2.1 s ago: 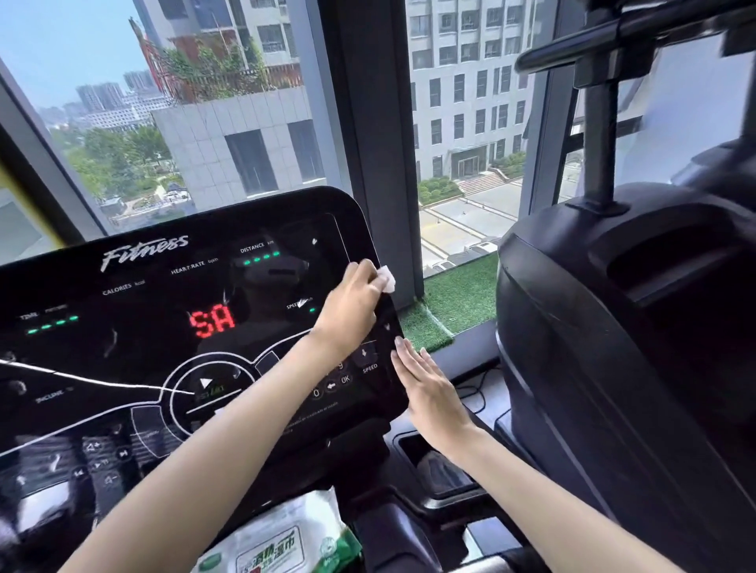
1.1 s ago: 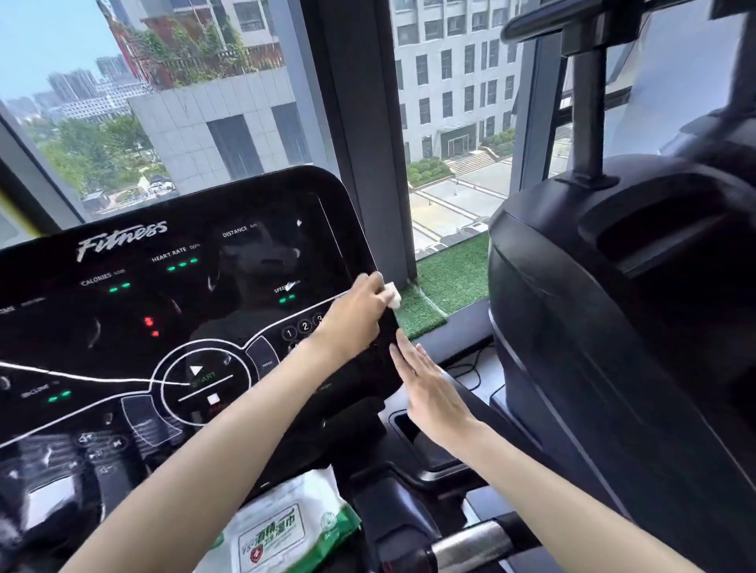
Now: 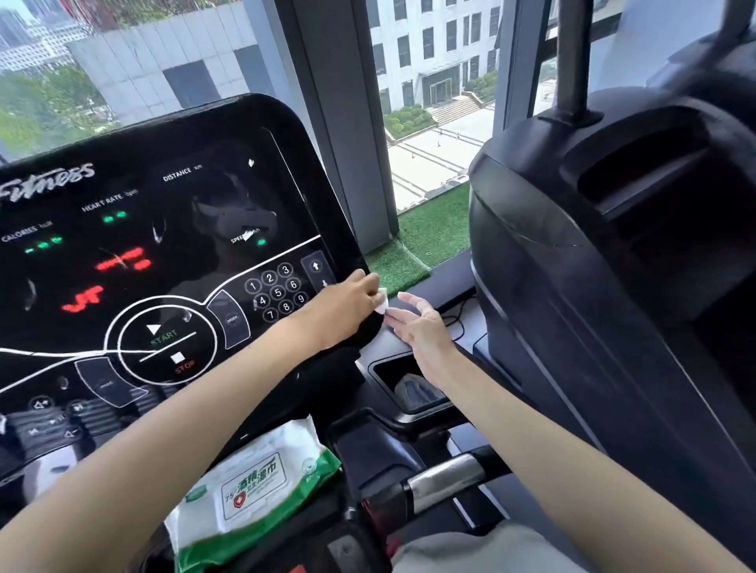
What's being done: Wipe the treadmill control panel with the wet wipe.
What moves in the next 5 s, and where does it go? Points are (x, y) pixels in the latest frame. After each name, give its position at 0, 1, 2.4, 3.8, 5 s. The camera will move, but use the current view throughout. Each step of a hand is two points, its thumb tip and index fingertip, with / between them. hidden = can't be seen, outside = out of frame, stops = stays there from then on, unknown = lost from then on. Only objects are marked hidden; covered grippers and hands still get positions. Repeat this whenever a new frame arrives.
white wet wipe: (380, 301) (356, 342) (110, 478) outside outside
left hand: (352, 307)/(379, 298) (330, 332)/(364, 339) (72, 490)/(115, 469) outside outside
right hand: (397, 326)/(397, 295) (396, 325)/(391, 294) (166, 475)/(125, 469) outside (32, 317)/outside

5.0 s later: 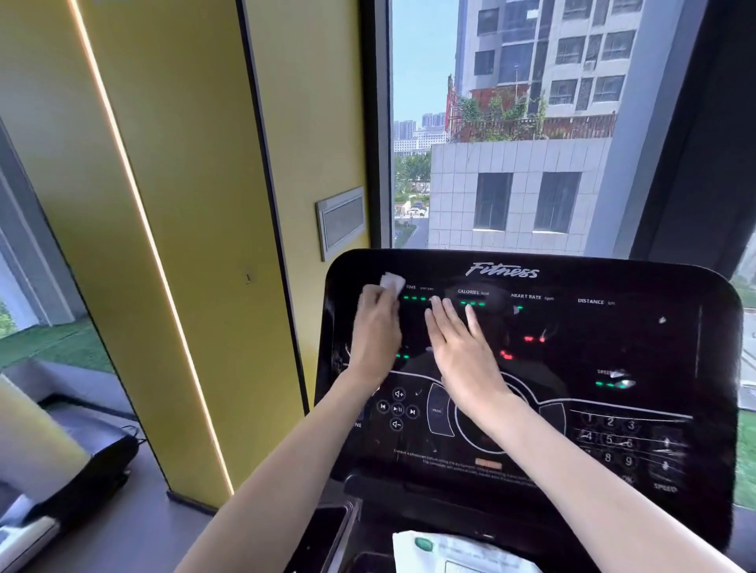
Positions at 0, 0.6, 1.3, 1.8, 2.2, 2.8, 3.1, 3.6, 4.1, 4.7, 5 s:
white wet wipe: (391, 284) (394, 280) (449, 298) (401, 276) (448, 286) (443, 276) (451, 276) (521, 304) (501, 281) (505, 276) (529, 277)
left hand: (392, 303)/(394, 289) (384, 310)/(395, 279) (420, 327)/(447, 299) (397, 313)/(403, 282) (432, 318)/(451, 289) (439, 307)/(447, 275) (452, 300)/(456, 276) (477, 335)/(517, 305) (483, 319)/(501, 282) (489, 325)/(508, 277) (507, 323)/(531, 278)
right hand: (443, 343)/(430, 299) (447, 352)/(430, 300) (503, 364)/(492, 302) (509, 364)/(493, 305) (507, 367)/(493, 308) (505, 368)/(492, 303) (581, 368)/(563, 304) (581, 373)/(565, 308) (585, 372)/(564, 308) (638, 396)/(621, 333) (640, 397)/(621, 331)

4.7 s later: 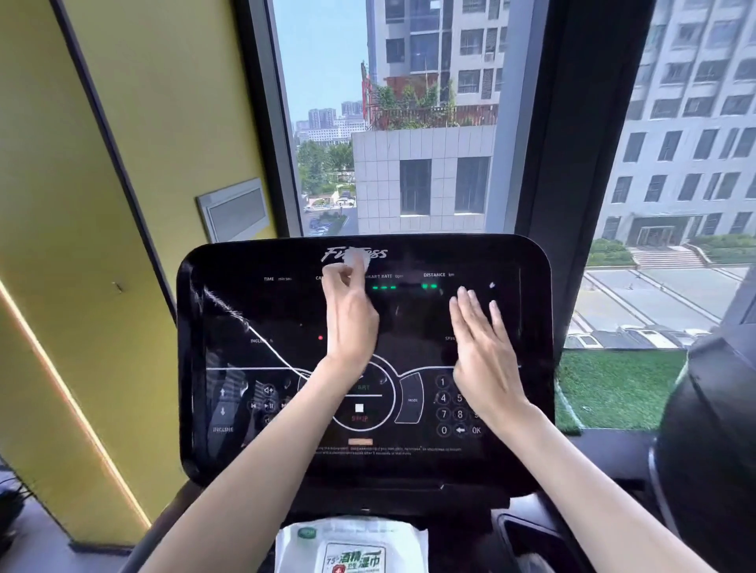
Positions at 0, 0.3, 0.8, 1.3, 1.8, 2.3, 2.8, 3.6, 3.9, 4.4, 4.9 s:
white wet wipe: (357, 259) (379, 257) (427, 282) (454, 285) (454, 251) (495, 267) (523, 295) (516, 283) (520, 291) (518, 332) (508, 328)
left hand: (347, 308)/(361, 259) (363, 305)/(381, 258) (390, 308)/(421, 286) (413, 309)/(449, 289) (423, 289)/(453, 260) (449, 285)/(488, 265) (480, 297)/(515, 292) (477, 290)/(497, 287) (491, 296)/(500, 297) (484, 332)/(498, 324) (460, 352)/(495, 330)
right hand: (477, 356)/(459, 301) (478, 356)/(460, 299) (478, 361)/(458, 302) (483, 353)/(462, 297) (511, 372)/(498, 310) (508, 367)/(497, 308) (511, 379)/(503, 327) (529, 396)/(521, 352) (532, 401)/(521, 373) (529, 415)/(514, 386) (521, 413)/(503, 396)

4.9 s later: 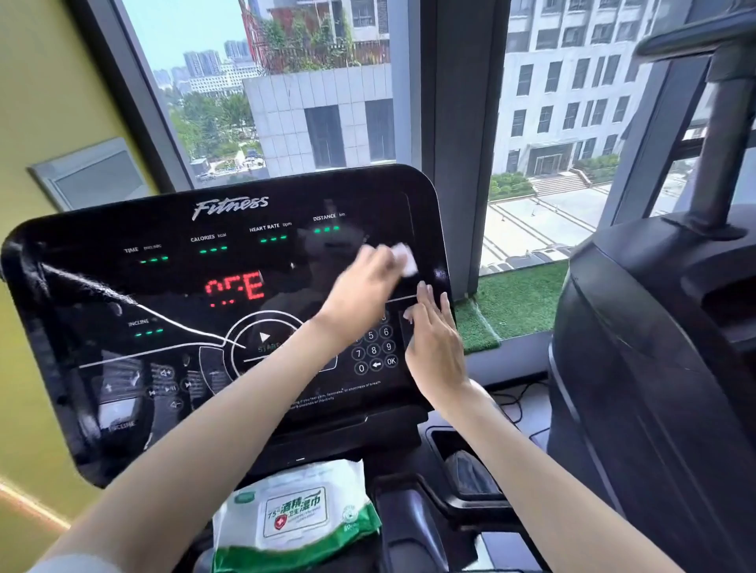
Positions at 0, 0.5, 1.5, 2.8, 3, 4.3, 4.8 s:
white wet wipe: (404, 260) (347, 227) (303, 236) (275, 254) (295, 266) (126, 280) (178, 289)
left hand: (363, 291)/(393, 264) (323, 268)/(344, 234) (287, 289)/(305, 244) (256, 293)/(275, 257) (270, 305)/(290, 266) (140, 316)/(135, 286) (156, 327)/(172, 288)
right hand: (426, 337)/(409, 324) (429, 338)/(412, 298) (409, 352)/(395, 287) (363, 358)/(335, 315) (357, 360)/(332, 316) (305, 350)/(272, 298) (273, 358)/(239, 305)

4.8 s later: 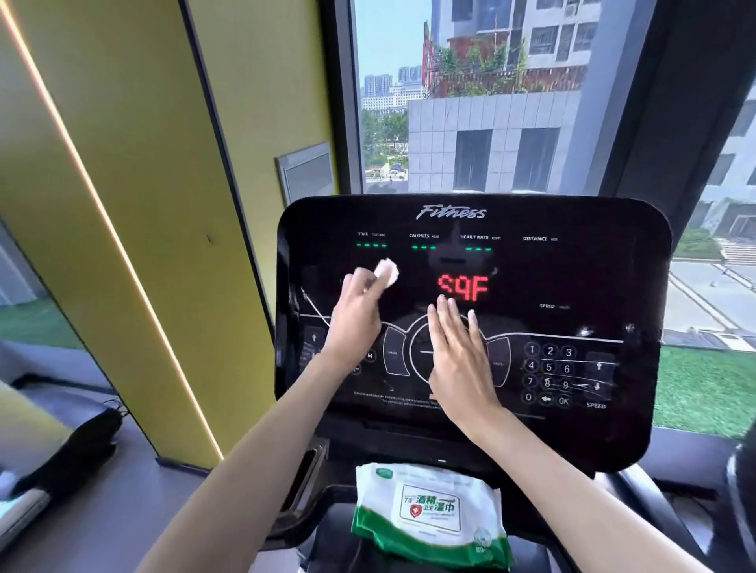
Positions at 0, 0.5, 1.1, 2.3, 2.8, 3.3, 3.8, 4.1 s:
white wet wipe: (386, 273) (308, 261) (342, 279) (334, 277) (299, 294) (362, 327) (296, 320) (318, 319)
left hand: (362, 300)/(382, 271) (306, 288)/(308, 261) (325, 309)/(341, 284) (326, 304)/(334, 283) (299, 326)/(298, 296) (337, 357)/(358, 320) (296, 351)/(299, 325) (310, 349)/(315, 312)
right hand: (451, 356)/(436, 300) (449, 365)/(436, 308) (453, 362)/(439, 312) (458, 350)/(441, 307) (449, 358)/(438, 308) (427, 395)/(400, 345) (428, 437)/(395, 392) (431, 458)/(395, 408)

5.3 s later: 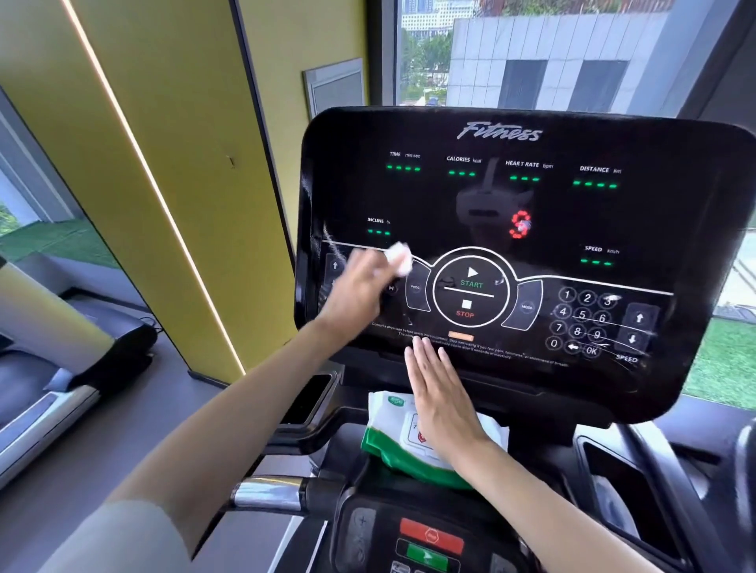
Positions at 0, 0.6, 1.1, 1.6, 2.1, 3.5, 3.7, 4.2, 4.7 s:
white wet wipe: (398, 259) (359, 266) (355, 291) (393, 301) (399, 295) (430, 241) (473, 317) (462, 241) (497, 314)
left hand: (359, 285)/(396, 254) (332, 294)/(357, 263) (348, 313)/(355, 282) (386, 316)/(391, 294) (391, 315)/(395, 306) (397, 274)/(429, 244) (426, 320)/(476, 307) (428, 274)/(463, 243) (448, 310)/(495, 304)
right hand: (436, 395)/(413, 345) (443, 390)/(415, 345) (437, 389)/(414, 348) (435, 391)/(414, 346) (484, 413)/(469, 357) (489, 411)/(469, 363) (487, 413)/(468, 363) (490, 409)/(469, 361) (507, 411)/(497, 361)

